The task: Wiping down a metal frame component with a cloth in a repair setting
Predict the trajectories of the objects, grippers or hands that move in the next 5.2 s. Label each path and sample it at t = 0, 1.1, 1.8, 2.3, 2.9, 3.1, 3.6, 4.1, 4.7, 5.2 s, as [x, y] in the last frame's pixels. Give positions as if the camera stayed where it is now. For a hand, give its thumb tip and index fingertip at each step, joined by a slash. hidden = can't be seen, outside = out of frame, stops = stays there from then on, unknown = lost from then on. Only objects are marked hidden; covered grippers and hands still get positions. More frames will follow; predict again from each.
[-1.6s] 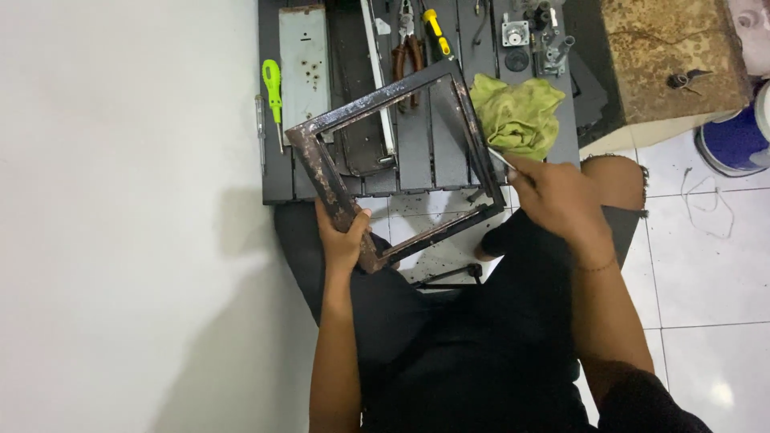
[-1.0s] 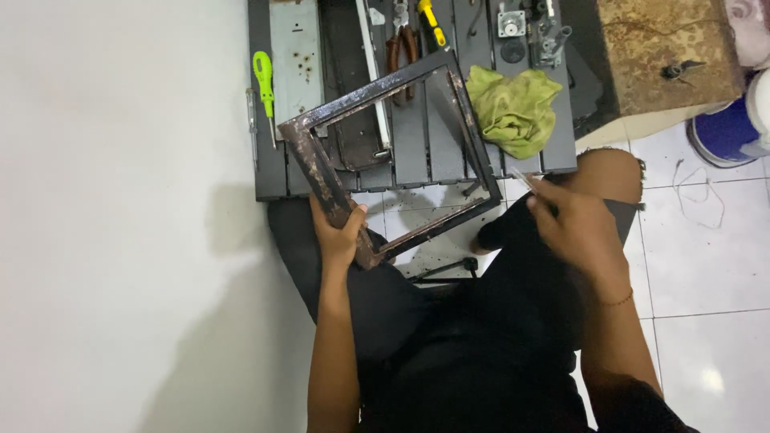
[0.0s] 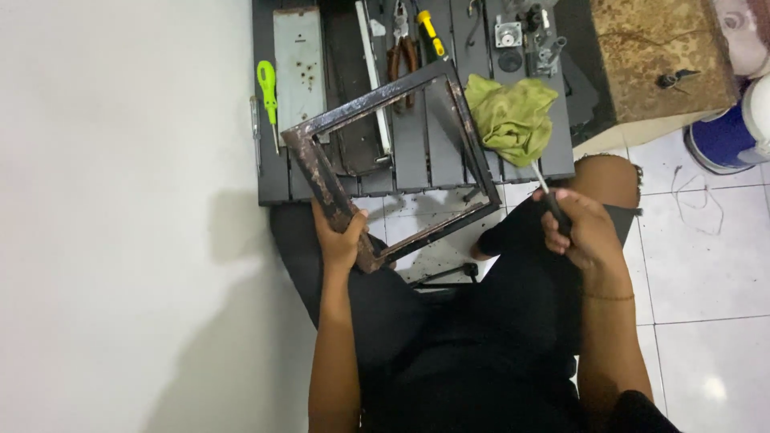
black-handled screwdriver: [551, 200] [497, 129] [489, 127] [516, 209] [536, 189] [538, 211] [539, 193] [519, 191] [512, 182] [533, 197]
right hand: [559, 190]/[542, 191] [500, 139]/[496, 123] [495, 135]/[485, 124] [524, 217]/[515, 210] [547, 181]/[533, 184] [548, 206]/[537, 205] [539, 204]/[539, 186] [519, 202]/[516, 182] [514, 193]/[507, 177] [543, 191]/[528, 195]

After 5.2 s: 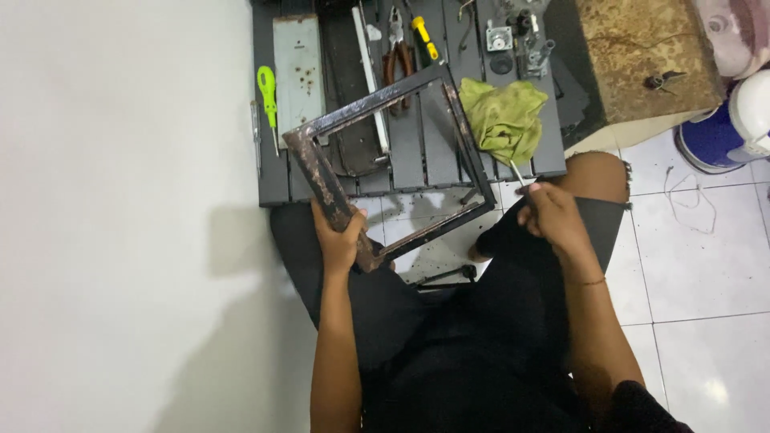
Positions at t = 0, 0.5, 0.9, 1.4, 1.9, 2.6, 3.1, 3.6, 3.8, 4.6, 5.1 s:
rusty rectangular metal frame: [390, 167] [389, 166] [389, 166] [387, 164] [406, 175] [405, 170] [404, 174] [393, 169] stops
black-handled screwdriver: [527, 192] [529, 189] [536, 194] [535, 196] [342, 121] [273, 125] [264, 118] [257, 117] stops
yellow-green cloth: [503, 119] [503, 119] [503, 119] [503, 119] [503, 119] [503, 119] [503, 119] [503, 119] [501, 115] [600, 99] [536, 150]
right hand: [537, 186]/[523, 190] [534, 189]/[532, 188] [542, 196]/[536, 210] [529, 205]/[533, 186] [361, 116]/[347, 114] [269, 108]/[269, 117] [279, 89]/[266, 103] [505, 156]/[505, 127] [503, 148]/[507, 126] [650, 57]/[647, 48] [461, 105]/[464, 97]

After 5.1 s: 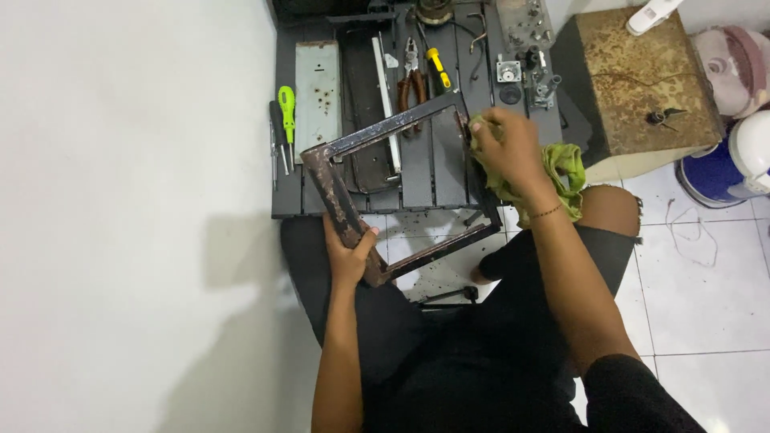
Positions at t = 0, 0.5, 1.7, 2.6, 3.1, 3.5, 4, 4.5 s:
right hand: [475, 127]/[477, 120] [479, 123]/[485, 112] [474, 104]/[476, 95] [471, 116]/[469, 101] [490, 163]/[488, 155] [498, 197]/[494, 189] [497, 209]/[495, 201] [509, 232]/[508, 223]

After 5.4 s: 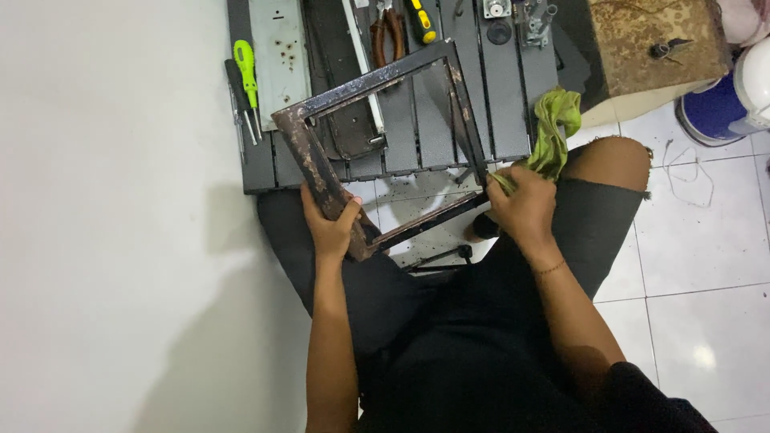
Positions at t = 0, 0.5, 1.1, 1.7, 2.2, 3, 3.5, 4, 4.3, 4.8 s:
yellow-green cloth: [549, 142] [552, 136] [549, 141] [551, 141] [549, 134] [549, 140] [539, 156] [546, 149] [552, 138] [547, 137]
right hand: [489, 182]/[496, 176] [492, 170]/[496, 164] [487, 178]/[490, 172] [477, 127]/[479, 123] [460, 64]/[461, 55] [487, 168]/[485, 162] [505, 205]/[505, 196] [498, 195]/[500, 189] [490, 162]/[492, 157] [467, 64]/[465, 60]

